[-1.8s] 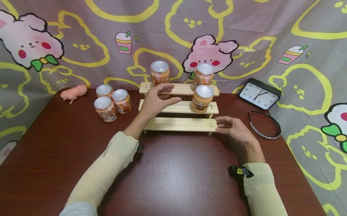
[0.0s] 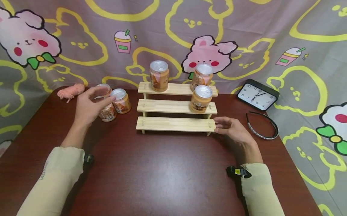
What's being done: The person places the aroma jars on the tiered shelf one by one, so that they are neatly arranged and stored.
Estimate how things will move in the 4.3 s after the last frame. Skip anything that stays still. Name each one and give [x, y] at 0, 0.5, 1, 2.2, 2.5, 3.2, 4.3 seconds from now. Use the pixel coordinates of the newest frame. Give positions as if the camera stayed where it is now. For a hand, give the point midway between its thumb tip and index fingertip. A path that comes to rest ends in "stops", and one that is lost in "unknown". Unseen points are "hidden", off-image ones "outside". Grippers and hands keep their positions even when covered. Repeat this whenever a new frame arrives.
orange aroma jar with silver lid: [106, 110] [105, 109] [104, 109] [107, 110] [111, 109] [121, 103] [146, 100]
left hand: [109, 92] [100, 96] [102, 100] [105, 102] [109, 101] [119, 94] [147, 91]

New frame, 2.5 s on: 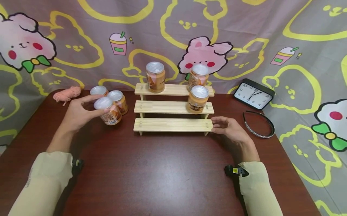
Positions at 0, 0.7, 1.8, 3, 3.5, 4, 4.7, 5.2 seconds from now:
orange aroma jar with silver lid: [108, 111] [118, 105] [142, 101] [155, 99] stops
left hand: [105, 103] [116, 96] [143, 92] [154, 92] [154, 92] [142, 91] [116, 89] [100, 89]

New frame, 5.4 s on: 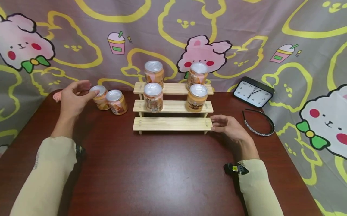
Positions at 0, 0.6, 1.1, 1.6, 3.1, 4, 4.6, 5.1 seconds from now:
orange aroma jar with silver lid: [100, 98] [100, 98] [100, 98] [98, 100] [116, 111] [131, 115] [145, 120] [160, 123]
left hand: [94, 86] [97, 89] [100, 91] [97, 92] [113, 103] [129, 107] [144, 113] [159, 118]

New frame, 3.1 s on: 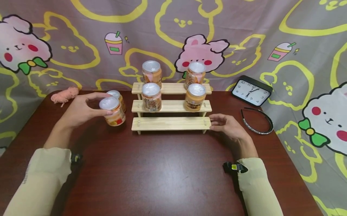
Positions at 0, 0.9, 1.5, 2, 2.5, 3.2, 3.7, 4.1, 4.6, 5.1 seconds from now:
orange aroma jar with silver lid: [112, 112] [128, 115] [142, 120] [156, 122] [169, 121] [181, 120] [187, 117] [188, 118] [194, 119] [196, 120]
left hand: [111, 104] [127, 107] [142, 114] [157, 117] [170, 117] [183, 114] [189, 112] [191, 113] [197, 115] [200, 115]

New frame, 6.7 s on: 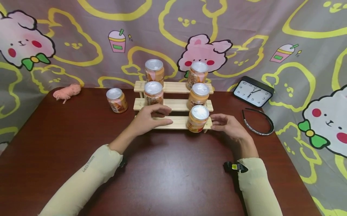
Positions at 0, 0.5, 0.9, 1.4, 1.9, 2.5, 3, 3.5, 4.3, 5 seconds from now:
orange aroma jar with silver lid: [117, 101] [117, 101] [117, 101] [117, 101] [117, 100] [117, 101] [115, 102] [114, 104] [122, 109] [139, 115]
left hand: [170, 116] [148, 108] [132, 100] [113, 90] [115, 93] [116, 94] [114, 95] [111, 96] [121, 102] [138, 108]

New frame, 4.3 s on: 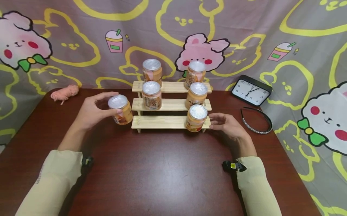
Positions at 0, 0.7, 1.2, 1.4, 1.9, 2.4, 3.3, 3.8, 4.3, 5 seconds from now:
orange aroma jar with silver lid: [120, 110] [137, 116] [144, 117] [146, 118] [150, 118] stops
left hand: [119, 102] [136, 108] [145, 112] [147, 113] [150, 114] [152, 114] [137, 105] [132, 98] [130, 94] [126, 91]
right hand: [209, 122] [209, 122] [209, 122] [209, 122] [209, 122] [209, 122] [213, 107] [216, 99] stops

